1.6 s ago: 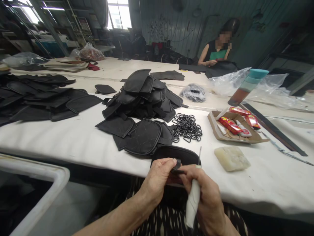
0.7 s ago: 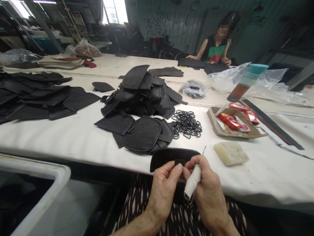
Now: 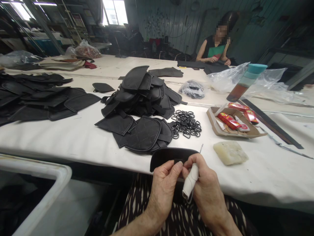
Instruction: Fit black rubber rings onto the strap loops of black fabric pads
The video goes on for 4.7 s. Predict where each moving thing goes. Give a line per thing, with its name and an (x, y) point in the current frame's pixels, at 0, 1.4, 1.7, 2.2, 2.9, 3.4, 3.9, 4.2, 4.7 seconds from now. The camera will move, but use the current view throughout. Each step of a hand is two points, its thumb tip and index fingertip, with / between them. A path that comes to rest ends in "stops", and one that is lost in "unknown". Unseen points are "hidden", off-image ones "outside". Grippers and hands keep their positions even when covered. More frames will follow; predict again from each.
awl with white wrapped handle: (191, 178) (204, 159) (205, 160) (204, 160) (203, 160) (203, 159) (202, 157) (248, 164) (293, 168)
black fabric pad with strap: (174, 158) (176, 157) (176, 158) (175, 158) (175, 157) (175, 157) (175, 156) (176, 154) (182, 146)
left hand: (182, 163)/(182, 175) (176, 158)/(179, 164) (175, 159)/(179, 163) (175, 159)/(177, 163) (176, 158)/(180, 162) (176, 158)/(180, 163) (175, 156)/(177, 160) (174, 155)/(177, 159) (179, 151)/(184, 151)
right hand: (185, 167)/(188, 172) (189, 150)/(196, 151) (189, 149)/(196, 151) (189, 150)/(196, 152) (188, 149)/(196, 152) (188, 149)/(195, 151) (188, 148)/(196, 150) (228, 154)/(225, 150) (265, 151)/(266, 165)

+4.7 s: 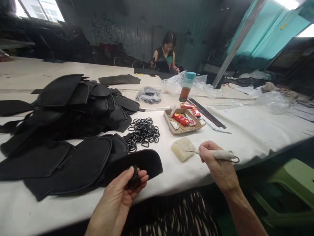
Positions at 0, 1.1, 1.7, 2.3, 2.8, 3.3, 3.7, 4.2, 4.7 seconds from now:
awl with white wrapped handle: (216, 155) (216, 154) (174, 171) (171, 172) (166, 183) (186, 193) (184, 195) (189, 194) (163, 182)
black fabric pad with strap: (135, 166) (135, 173) (135, 172) (134, 171) (132, 170) (132, 173) (131, 174) (133, 175) (132, 181)
left hand: (133, 173)/(137, 171) (133, 174)/(137, 175) (132, 174)/(138, 175) (132, 174)/(137, 175) (131, 172)/(137, 175) (129, 173)/(132, 179) (128, 173)/(131, 179) (128, 174)/(132, 179) (129, 180)/(137, 188)
right hand: (199, 146)/(203, 157) (198, 148)/(203, 159) (161, 165)/(161, 173) (156, 166)/(156, 174) (148, 180)/(148, 182) (163, 187)/(167, 189) (164, 192)/(163, 189) (166, 188)/(166, 183) (152, 172)/(151, 165)

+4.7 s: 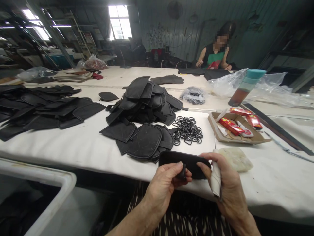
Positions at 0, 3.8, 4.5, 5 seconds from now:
awl with white wrapped handle: (216, 177) hidden (215, 189) (221, 192)
left hand: (183, 162)/(189, 171) (128, 153)/(138, 142) (132, 161)/(140, 152) (132, 163)/(143, 156)

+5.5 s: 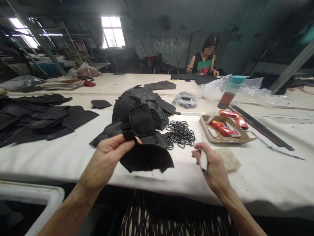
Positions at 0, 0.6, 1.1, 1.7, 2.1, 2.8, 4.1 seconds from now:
awl with white wrapped handle: (204, 159) (184, 149) (187, 153) (179, 162) (179, 167) (187, 159) (176, 207)
black fabric pad with strap: (146, 157) (169, 173) (173, 177) (172, 179) (171, 182) (173, 180) (166, 166)
black rubber ring: hidden hidden (179, 144) (170, 150) (171, 153) (169, 157) hidden
left hand: (137, 141)/(140, 141) (165, 152)/(170, 154) (171, 153)/(172, 154) (171, 156)/(171, 149) (171, 157)/(171, 146) (170, 157)/(174, 153) (167, 165)/(171, 172)
right hand: (195, 153)/(194, 152) (189, 149)/(181, 144) (182, 145)/(181, 144) (178, 155)/(171, 155) (177, 161)/(170, 160) (175, 157)/(179, 153) (173, 192)/(165, 199)

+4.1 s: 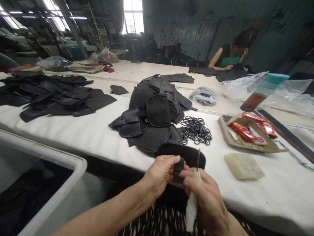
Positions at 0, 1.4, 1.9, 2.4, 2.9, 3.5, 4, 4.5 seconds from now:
awl with white wrapped handle: (192, 199) (195, 179) (207, 174) (209, 158) (209, 159) (209, 156) (234, 161) outside
black fabric pad with strap: (183, 157) (180, 159) (181, 158) (180, 157) (180, 157) (180, 156) (179, 156) (178, 151)
left hand: (183, 157)/(187, 164) (186, 163)/(188, 171) (184, 160)/(187, 167) (182, 158)/(182, 164) (181, 158)/(182, 164) (181, 157)/(182, 163) (179, 157)/(179, 160) (179, 155)/(181, 155)
right hand: (189, 183)/(181, 188) (187, 166)/(191, 169) (198, 164)/(205, 161) (193, 151)/(199, 151) (193, 152)/(200, 152) (192, 150)/(199, 150) (214, 153)/(220, 152) (296, 174)/(283, 176)

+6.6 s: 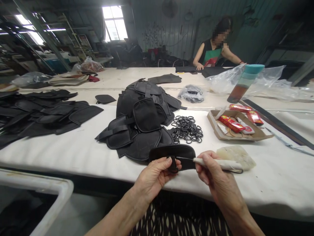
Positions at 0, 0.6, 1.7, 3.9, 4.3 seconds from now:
awl with white wrapped handle: (216, 163) (210, 162) (233, 168) (231, 166) (178, 141)
black fabric pad with strap: (173, 156) (172, 156) (171, 158) (69, 104) (69, 104)
black fabric pad with strap: (141, 146) (141, 146) (141, 146) (141, 144) (142, 138)
left hand: (173, 159)/(178, 161) (173, 159)/(177, 160) (171, 158)/(172, 162) (158, 151)/(163, 152) (145, 125)/(149, 123)
right hand: (203, 153)/(201, 165) (198, 153)/(195, 162) (213, 163)/(212, 161) (212, 153)/(208, 153) (180, 145)/(173, 140)

